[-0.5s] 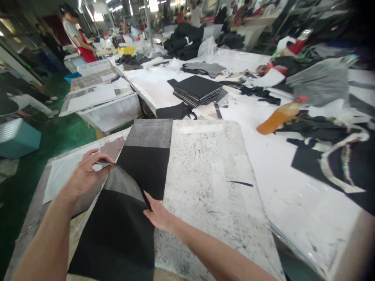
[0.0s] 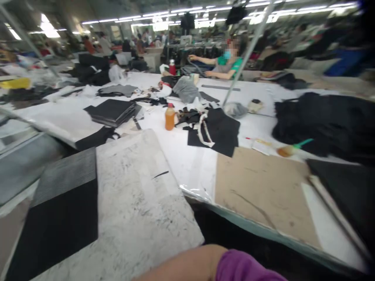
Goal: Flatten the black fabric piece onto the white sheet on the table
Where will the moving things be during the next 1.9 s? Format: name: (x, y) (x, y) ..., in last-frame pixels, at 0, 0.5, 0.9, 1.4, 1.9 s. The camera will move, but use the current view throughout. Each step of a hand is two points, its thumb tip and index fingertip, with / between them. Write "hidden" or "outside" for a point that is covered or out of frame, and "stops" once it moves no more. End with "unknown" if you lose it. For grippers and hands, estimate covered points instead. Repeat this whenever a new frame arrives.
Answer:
black fabric panel with grey ribbed band: (151, 278) (296, 231) (334, 216) (321, 214) (306, 207)

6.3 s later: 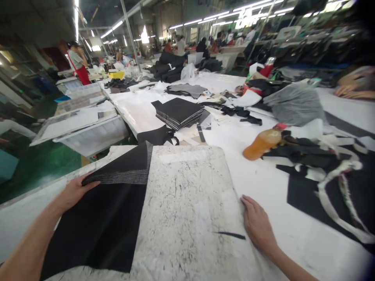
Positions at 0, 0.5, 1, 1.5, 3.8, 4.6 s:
black fabric panel with grey ribbed band: (105, 211) (142, 230) (180, 250) (220, 270) (229, 259) outside
right hand: (247, 211)/(242, 198) (261, 215)/(252, 207) outside outside/(273, 277) outside unknown

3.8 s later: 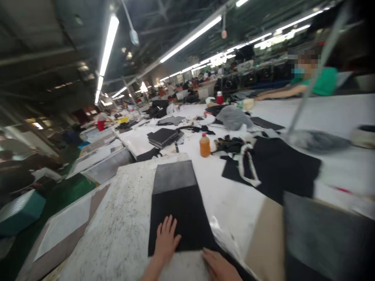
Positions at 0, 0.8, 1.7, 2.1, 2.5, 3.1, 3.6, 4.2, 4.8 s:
black fabric panel with grey ribbed band: (331, 250) outside outside stops
black fabric panel with grey ribbed band: (178, 205) (324, 192) (324, 192) (324, 192) hidden hidden hidden hidden hidden
left hand: (178, 236)/(176, 222) (307, 255)/(285, 235) unknown
right hand: (214, 265)/(200, 254) outside unknown

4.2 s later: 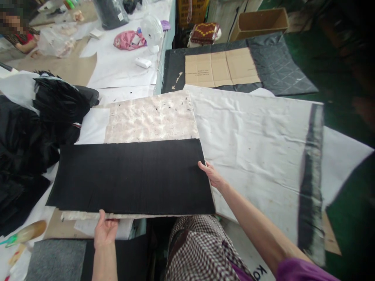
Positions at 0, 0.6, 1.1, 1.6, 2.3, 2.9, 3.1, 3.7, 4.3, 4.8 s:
left hand: (104, 210)/(107, 205) (117, 223)/(112, 220) (166, 167)/(166, 163) (171, 150)/(170, 149) (171, 150)/(169, 145) (171, 150)/(170, 142) (170, 150)/(170, 142) (168, 151)/(166, 144) (166, 160)/(165, 154) (163, 185)/(162, 178)
right hand: (198, 162)/(195, 159) (201, 160)/(196, 160) (200, 159)/(196, 159) (201, 159)/(196, 157) (201, 159)/(196, 158) (202, 158)/(199, 156) (206, 152)/(208, 147) (171, 145)/(170, 143) (166, 147)/(171, 147) (167, 149)/(171, 149)

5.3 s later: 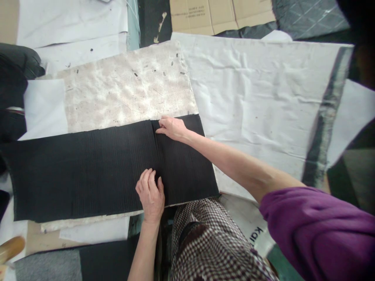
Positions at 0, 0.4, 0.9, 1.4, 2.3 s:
left hand: (160, 180)/(155, 171) (171, 171)/(162, 158) (179, 165)/(167, 149) stops
right hand: (156, 131)/(163, 131) (158, 131)/(163, 129) (159, 121)/(161, 119) (169, 129)/(167, 130) (166, 128)/(164, 129)

